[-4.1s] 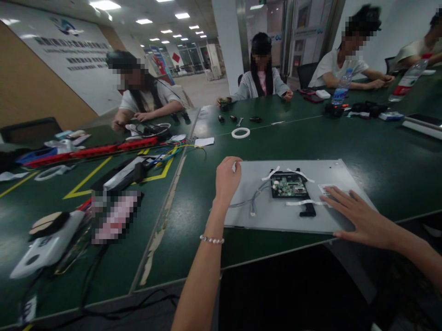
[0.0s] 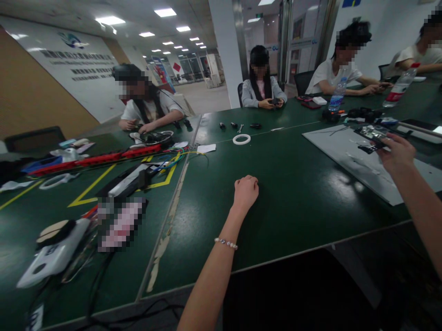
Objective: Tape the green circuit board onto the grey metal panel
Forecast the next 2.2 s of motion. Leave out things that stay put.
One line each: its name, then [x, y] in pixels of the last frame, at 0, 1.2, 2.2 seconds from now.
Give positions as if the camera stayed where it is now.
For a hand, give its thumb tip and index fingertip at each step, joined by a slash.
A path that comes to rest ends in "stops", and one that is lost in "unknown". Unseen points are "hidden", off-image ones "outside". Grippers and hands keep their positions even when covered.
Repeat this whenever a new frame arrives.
green circuit board in black bracket: [372, 137] [272, 183] [273, 183]
left hand: [256, 183]/[260, 183] [266, 183]/[262, 172] [270, 190]/[266, 180]
right hand: [379, 142]/[387, 135] [279, 189]/[271, 179] [366, 164]/[370, 164]

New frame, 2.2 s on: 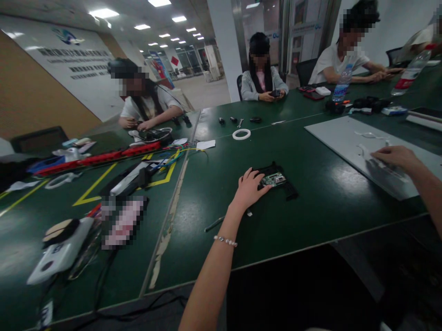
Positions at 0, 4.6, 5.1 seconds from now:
grey metal panel: [373, 152] [373, 152] [354, 157]

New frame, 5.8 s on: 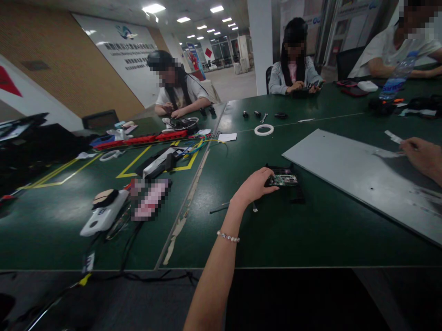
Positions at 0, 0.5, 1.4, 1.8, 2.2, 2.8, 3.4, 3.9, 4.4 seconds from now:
grey metal panel: [369, 175] [360, 181] [322, 202] [319, 201] [319, 201] [319, 201] [314, 202] stops
green circuit board in black bracket: [282, 179] [280, 178] [300, 200] [300, 200] [298, 197] [293, 191] [289, 195] [291, 195] [293, 192]
white tape strip: [394, 138] [370, 138] [319, 143] [344, 144] [370, 144] [362, 142] [352, 141] [361, 137] [371, 135]
white tape strip: hidden hidden [322, 161] [344, 163] [364, 166] [356, 163] [345, 162] [348, 159] [356, 156]
left hand: [277, 188]/[276, 178] [277, 190]/[278, 176] [289, 210]/[294, 196] [288, 210]/[292, 196] [289, 210]/[290, 195] [279, 190]/[275, 170] [264, 212]/[253, 179] [290, 214]/[289, 182] [292, 208]/[288, 179]
right hand: [403, 147]/[401, 149] [378, 144]/[376, 147] [324, 147]/[326, 153] unknown

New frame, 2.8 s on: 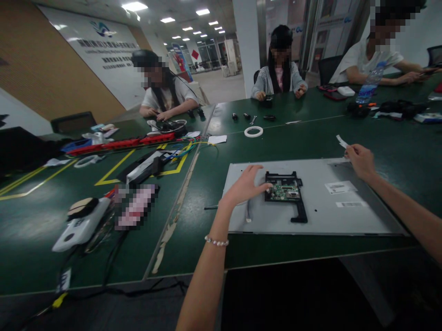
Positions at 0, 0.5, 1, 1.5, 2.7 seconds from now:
white tape strip: [343, 143] [334, 142] [342, 138] [350, 137] [300, 171]
white tape strip: [338, 162] [330, 162] [331, 158] [338, 155] [288, 187]
left hand: [269, 190]/[266, 171] [256, 212]/[245, 181] [281, 213]/[279, 182] [283, 207]/[278, 179] [282, 185]/[284, 187]
right hand: [348, 149]/[345, 153] [340, 148]/[337, 152] [346, 144]/[341, 149] [354, 143]/[349, 146] [299, 186]/[300, 182]

